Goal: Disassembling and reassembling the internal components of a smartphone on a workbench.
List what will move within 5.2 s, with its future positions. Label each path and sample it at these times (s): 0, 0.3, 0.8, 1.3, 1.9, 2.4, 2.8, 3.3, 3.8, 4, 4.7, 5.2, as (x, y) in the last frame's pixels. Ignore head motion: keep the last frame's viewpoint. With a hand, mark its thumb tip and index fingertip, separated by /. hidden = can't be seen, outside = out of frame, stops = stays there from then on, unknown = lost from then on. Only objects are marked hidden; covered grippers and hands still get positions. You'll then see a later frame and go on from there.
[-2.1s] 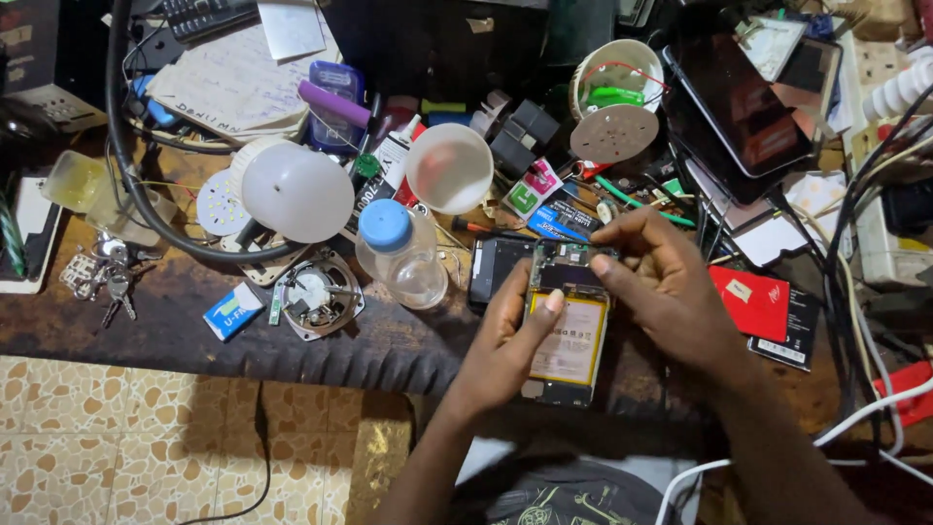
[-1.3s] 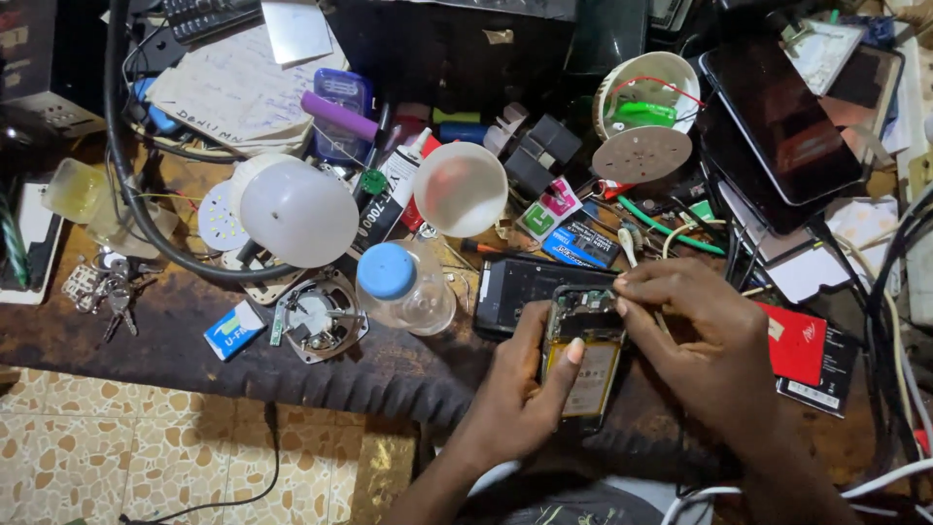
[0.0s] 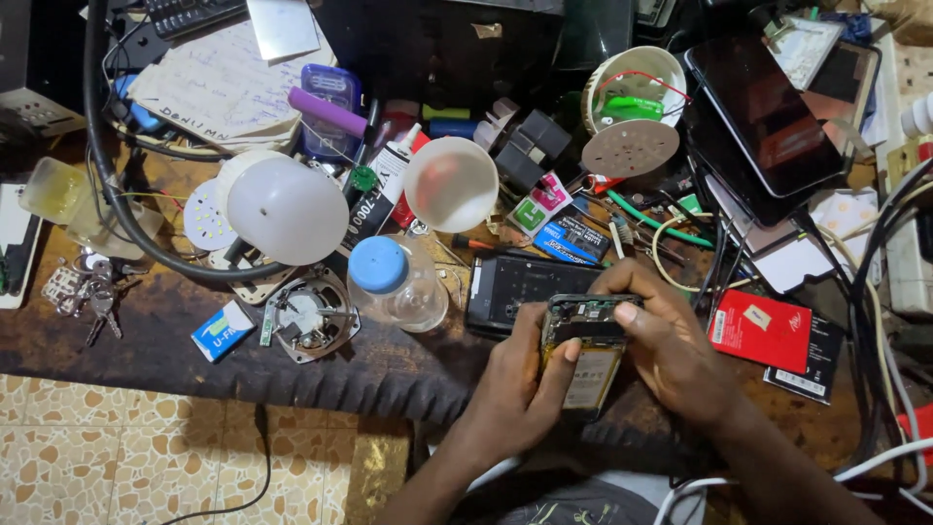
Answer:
opened white smartphone with yellow-edged battery: (585, 359) (583, 357) (590, 350) (588, 353) (581, 358) (580, 363) (579, 366) (561, 404) (564, 429) (566, 433) (596, 387) (576, 359)
left hand: (573, 345)/(570, 323) (570, 344)/(568, 325) (573, 354)/(565, 324) (575, 351)/(566, 327) (563, 342)/(562, 318) (560, 339)/(561, 333) (553, 340)/(564, 339) (595, 387)/(603, 404) (630, 451)/(638, 472) (624, 476)/(634, 500) (580, 350)/(575, 351) (578, 345)/(571, 332)
right hand: (618, 309)/(599, 314) (613, 308)/(592, 310) (616, 327)/(599, 316) (616, 304)/(602, 320) (623, 307)/(599, 298) (612, 310)/(600, 309) (617, 320)/(606, 316) (632, 337)/(595, 305) (631, 352)/(603, 306) (632, 349)/(600, 309) (680, 319)/(665, 299) (611, 300)/(610, 290)

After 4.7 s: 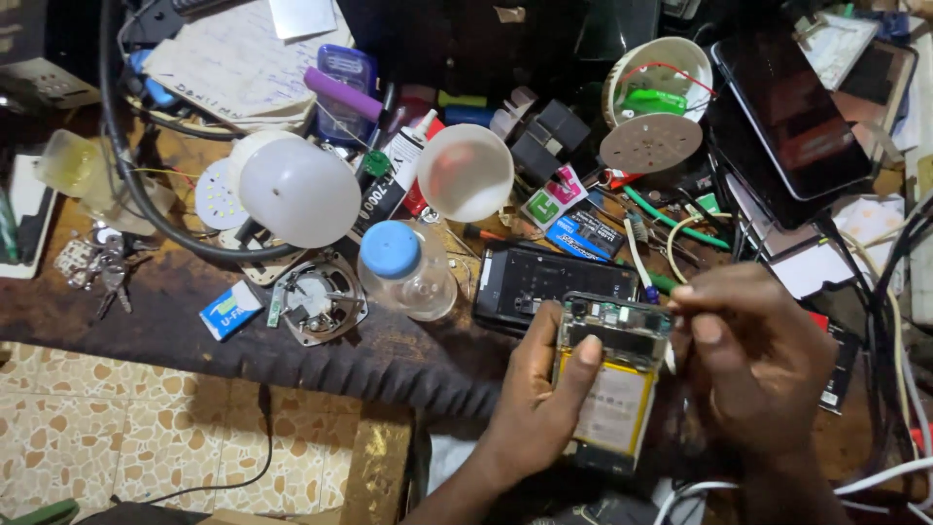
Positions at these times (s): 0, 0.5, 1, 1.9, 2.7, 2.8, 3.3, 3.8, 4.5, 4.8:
opened white smartphone with yellow-edged battery: (609, 382) (590, 353) (585, 335) (574, 323) (580, 330) (582, 334) (587, 337) (588, 339) stops
small green phone motherboard: (617, 328) (596, 313) (591, 309) (582, 298) (593, 316) (595, 320) stops
left hand: (595, 344)/(589, 345) (593, 339)/(585, 326) (584, 318)/(588, 294) (567, 306)/(575, 307) (579, 332)/(572, 321) (577, 333)/(575, 322) (582, 350)/(579, 319) (588, 338)/(580, 318) (587, 334)/(579, 326) (591, 337)/(581, 328)
right hand: (701, 317)/(685, 296) (629, 295)/(628, 285) (618, 293)/(619, 286) (620, 281)/(613, 282) (629, 317)/(628, 323) (634, 322)/(642, 304) (640, 328)/(626, 305) (635, 333)/(643, 308) (632, 337)/(644, 309) (634, 316)/(640, 310)

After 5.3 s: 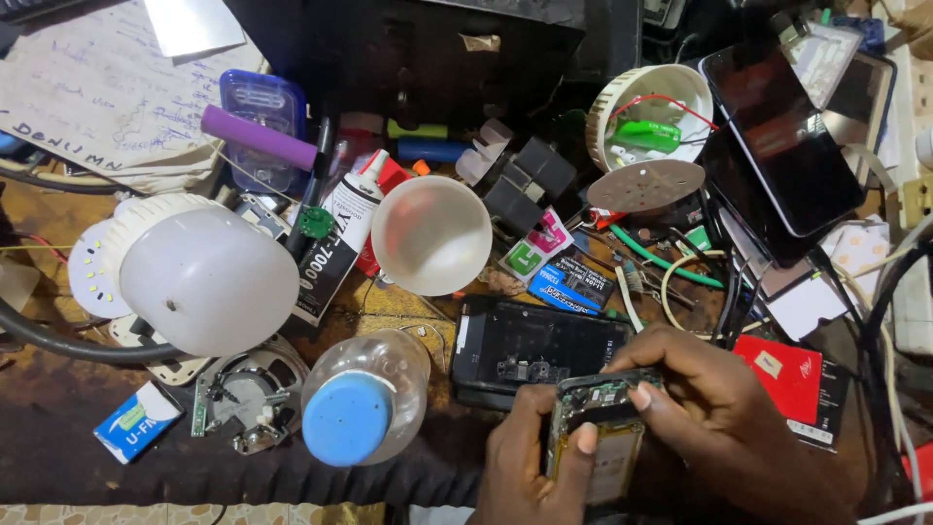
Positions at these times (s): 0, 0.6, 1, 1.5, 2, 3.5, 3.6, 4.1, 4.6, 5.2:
opened white smartphone with yellow-edged battery: (598, 440) (604, 454) (599, 451) (596, 452) (623, 443) (621, 418) (619, 415) (627, 416) (624, 404) (624, 407)
small green phone motherboard: (601, 403) (605, 413) (596, 410) (590, 398) (611, 376) (610, 350) (610, 347) (621, 348) (616, 336) (614, 338)
left hand: (586, 424)/(581, 398) (582, 434)/(587, 418) (577, 437)/(557, 392) (584, 444)/(554, 397) (597, 427)/(570, 390) (597, 392)/(601, 326) (590, 393)/(606, 327) (619, 389)/(602, 347) (606, 332)/(593, 317) (570, 333)/(595, 319)
right hand: (636, 388)/(613, 379) (636, 397)/(622, 395) (633, 403)/(627, 366) (617, 387)/(611, 356) (634, 356)/(618, 329) (631, 327)/(618, 301) (632, 327)/(618, 301) (629, 325)/(619, 296) (630, 315)/(624, 291) (632, 318)/(615, 298)

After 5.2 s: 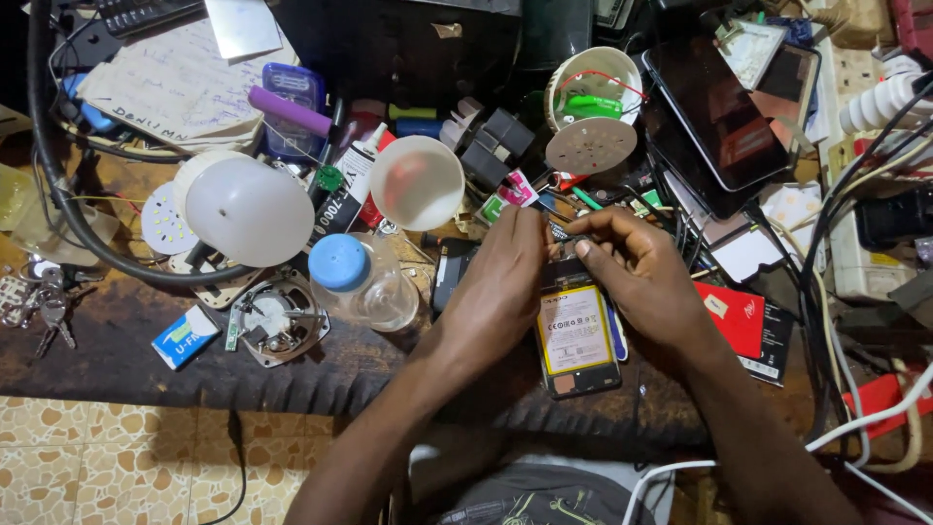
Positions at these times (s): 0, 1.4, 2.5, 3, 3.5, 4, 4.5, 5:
opened white smartphone with yellow-edged battery: (573, 319) (578, 318) (582, 314) (583, 313) (583, 310) (586, 311) (591, 306) (599, 289)
small green phone motherboard: (564, 262) (569, 264) (570, 260) (573, 258) (576, 259) (578, 257) (583, 254) (602, 242)
left hand: (528, 259)/(547, 245) (576, 286)/(558, 260) (577, 293)/(556, 248) (578, 289)/(559, 243) (579, 291)/(559, 251) (581, 287)/(571, 237) (592, 282)/(578, 221) (590, 258)/(577, 263)
right hand: (579, 247)/(565, 232) (581, 245)/(564, 238) (581, 249)/(570, 239) (584, 241)/(567, 232) (587, 253)/(567, 237) (587, 259)/(572, 241) (590, 249)/(575, 237) (620, 224)/(604, 213)

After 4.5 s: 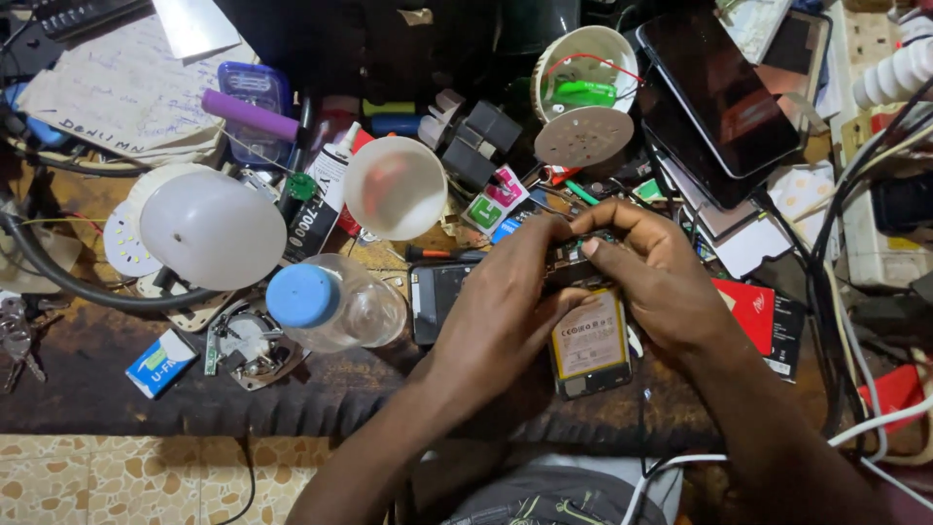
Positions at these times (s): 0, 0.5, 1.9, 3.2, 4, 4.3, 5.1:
opened white smartphone with yellow-edged battery: (588, 319) (596, 302) (575, 325) (572, 324) (558, 322) stops
small green phone motherboard: (577, 262) (597, 251) (589, 265) (585, 262) (566, 267) stops
left hand: (587, 295)/(571, 230) (585, 274)/(571, 276) (566, 261)/(556, 289) (569, 265)/(532, 219) (580, 290)/(528, 230) (582, 293)/(533, 231) (574, 289)/(570, 228)
right hand: (585, 255)/(569, 242) (617, 228)/(599, 216) (622, 252)/(610, 280) (657, 240)/(666, 219) (604, 255)/(604, 242) (610, 254)/(610, 248) (597, 268)/(591, 235)

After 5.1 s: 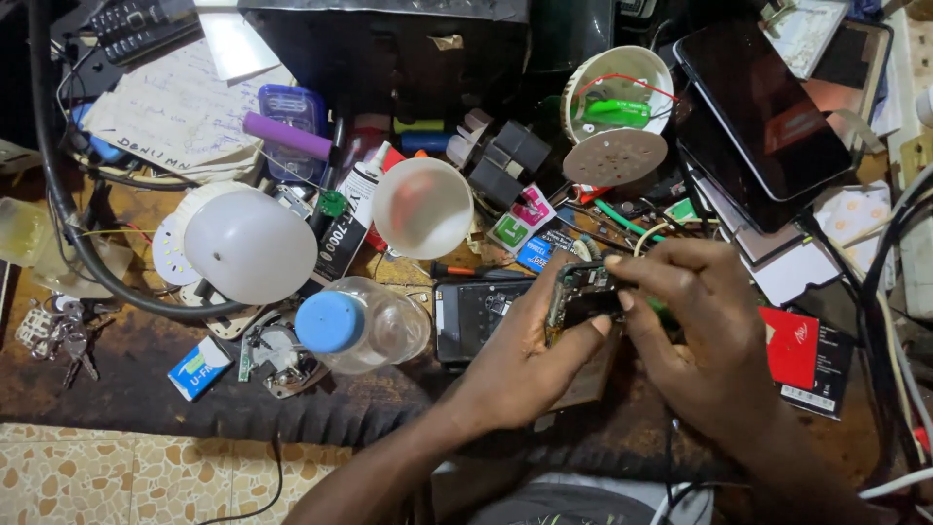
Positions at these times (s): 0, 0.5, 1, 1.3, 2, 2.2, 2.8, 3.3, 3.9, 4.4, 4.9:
opened white smartphone with yellow-edged battery: (582, 343) (578, 337) (574, 344) (565, 342) (563, 338) (568, 338) (573, 371) (591, 373) (607, 366) (612, 370) (612, 374)
small green phone motherboard: (590, 292) (581, 300) (580, 316) (566, 317) (564, 316) (568, 316) (584, 326) (600, 369) (618, 384) (624, 400) (629, 405)
left hand: (601, 316)/(599, 250) (601, 337)/(597, 296) (603, 349)/(589, 320) (599, 349)/(587, 308) (598, 340)/(600, 295) (608, 358)/(602, 297) (605, 343)/(612, 286) (630, 405)/(633, 299) (627, 439)/(649, 322) (643, 421)/(664, 330) (640, 422)/(663, 331)
right hand: (627, 293)/(621, 261) (608, 301)/(608, 282) (604, 316)/(595, 301) (586, 309)/(582, 298) (582, 306)/(578, 291) (578, 300)/(582, 308) (601, 335)/(592, 299) (650, 395)/(644, 382) (644, 409)/(663, 412) (657, 409)/(684, 420) (663, 423)/(685, 415)

